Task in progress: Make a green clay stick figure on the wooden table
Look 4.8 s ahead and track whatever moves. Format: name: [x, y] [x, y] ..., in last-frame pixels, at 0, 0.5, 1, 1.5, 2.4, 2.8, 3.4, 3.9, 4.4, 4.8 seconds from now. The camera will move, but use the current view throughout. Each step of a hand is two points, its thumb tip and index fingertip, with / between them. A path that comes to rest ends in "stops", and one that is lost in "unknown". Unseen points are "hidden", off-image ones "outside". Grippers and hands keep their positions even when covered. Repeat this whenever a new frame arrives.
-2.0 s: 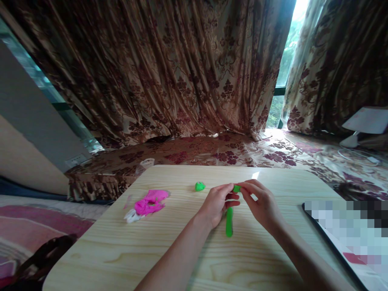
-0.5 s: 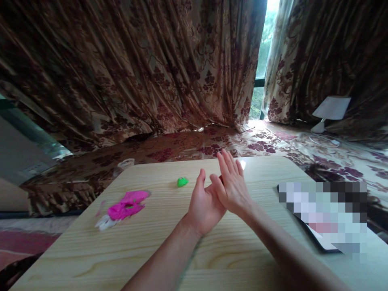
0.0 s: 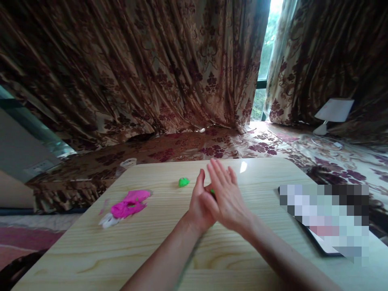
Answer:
thin green clay strip: [212, 192] [210, 189] [222, 184] [218, 186] [215, 187] [212, 176] [214, 184] [212, 185] [217, 177] [219, 177]
right hand: [203, 196]/[204, 168] [207, 190]/[208, 166] [233, 169]/[227, 166] [225, 179]/[222, 176] [225, 177]/[216, 171] [227, 174]/[222, 167] [225, 180]/[219, 168] [223, 183]/[215, 170] [224, 177]/[221, 174] [224, 179]/[220, 174]

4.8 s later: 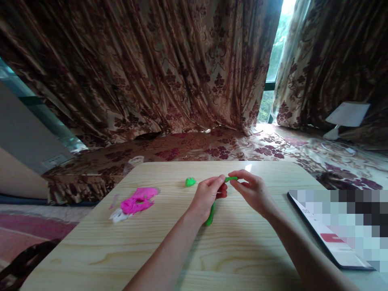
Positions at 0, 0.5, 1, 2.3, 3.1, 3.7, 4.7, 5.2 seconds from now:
thin green clay strip: [229, 179] [230, 182] [230, 181] [223, 180] [235, 173] [228, 179] hidden hidden
thick green clay stick: [211, 215] [211, 215] [211, 213] [221, 190] [217, 196] [219, 204] stops
left hand: [224, 177]/[228, 180] [224, 177]/[227, 181] [217, 200]/[207, 203] [221, 188]/[223, 180] [222, 196]/[223, 194] [222, 172]/[226, 179] [215, 175]/[241, 172] [215, 176]/[246, 175]
right hand: [234, 181]/[230, 177] [230, 184]/[227, 181] [231, 182]/[230, 180] [227, 182]/[225, 177] [239, 174]/[239, 170] [228, 183]/[229, 176] [221, 187]/[222, 163] [223, 186]/[224, 163]

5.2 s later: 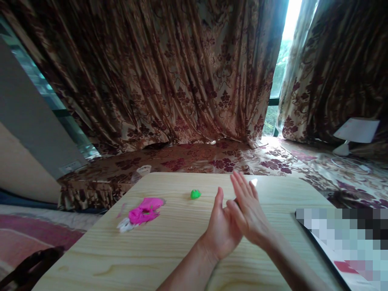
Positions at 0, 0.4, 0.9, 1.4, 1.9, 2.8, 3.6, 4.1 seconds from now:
thin green clay strip: hidden [252, 209] [235, 204] [237, 210] [232, 207] [230, 207] [229, 197] [237, 194]
left hand: [222, 189]/[252, 190] [248, 209]/[256, 205] [236, 200]/[244, 202] [237, 201]/[244, 206] [234, 198]/[242, 200] [233, 197]/[238, 203] [223, 190]/[224, 187] [226, 192]/[226, 188]
right hand: [229, 200]/[230, 176] [252, 176]/[247, 170] [243, 193]/[238, 189] [241, 194]/[240, 191] [243, 191]/[237, 188] [240, 195]/[232, 188] [238, 193]/[234, 187] [236, 197]/[232, 192]

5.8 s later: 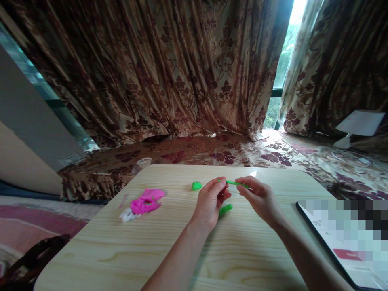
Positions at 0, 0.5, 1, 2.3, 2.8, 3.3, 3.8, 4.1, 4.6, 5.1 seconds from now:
thin green clay strip: [235, 184] [233, 182] [233, 185] [226, 182] [225, 182] [228, 182] [232, 184] stops

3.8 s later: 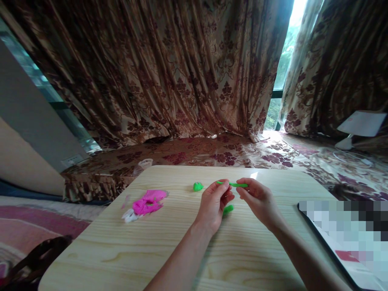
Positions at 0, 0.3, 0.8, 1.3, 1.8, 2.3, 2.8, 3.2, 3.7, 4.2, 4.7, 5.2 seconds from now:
thin green clay strip: [233, 185] [233, 184] [234, 186] [234, 185] [225, 191] [230, 199] [231, 196] [229, 197] [229, 195] [229, 195] [233, 194] [237, 190]
left hand: [228, 184]/[228, 182] [227, 184]/[228, 183] [228, 185]/[230, 184] [225, 183]/[227, 179] [220, 182]/[222, 178] [232, 189]/[236, 198] [234, 189]/[237, 195] [232, 187]/[239, 191] [232, 187]/[238, 191] [229, 185]/[236, 196] [234, 188]/[237, 193] [235, 188]/[238, 190]
right hand: [238, 189]/[238, 183] [237, 190]/[237, 183] [238, 189]/[237, 186] [238, 189]/[238, 185] [241, 186]/[237, 185] [237, 189]/[230, 189] [240, 186]/[239, 188] [244, 186]/[235, 180] [243, 186]/[234, 181] [239, 187]/[232, 185] [243, 185]/[237, 181] [243, 185]/[243, 179]

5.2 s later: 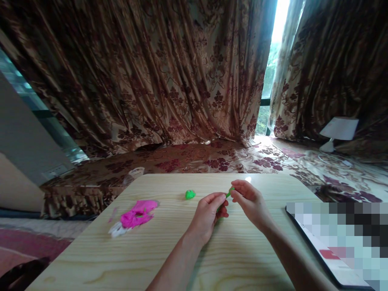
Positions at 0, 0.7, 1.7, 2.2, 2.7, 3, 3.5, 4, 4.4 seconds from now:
thin green clay strip: [227, 196] [226, 193] [228, 194] [226, 194] [225, 192] [231, 204] [232, 218] [234, 237] [237, 260]
left hand: [224, 195]/[228, 197] [224, 195]/[225, 195] [224, 197]/[225, 194] [225, 198]/[222, 189] [221, 193]/[221, 189] [229, 199]/[231, 195] [219, 187]/[247, 187] [196, 190]/[230, 181] [192, 200]/[232, 194]
right hand: [232, 191]/[232, 185] [232, 190]/[229, 185] [231, 192]/[230, 189] [231, 193]/[230, 190] [228, 196]/[226, 195] [237, 186]/[231, 177] [226, 189]/[227, 169] [210, 199]/[210, 174] [212, 194]/[213, 173]

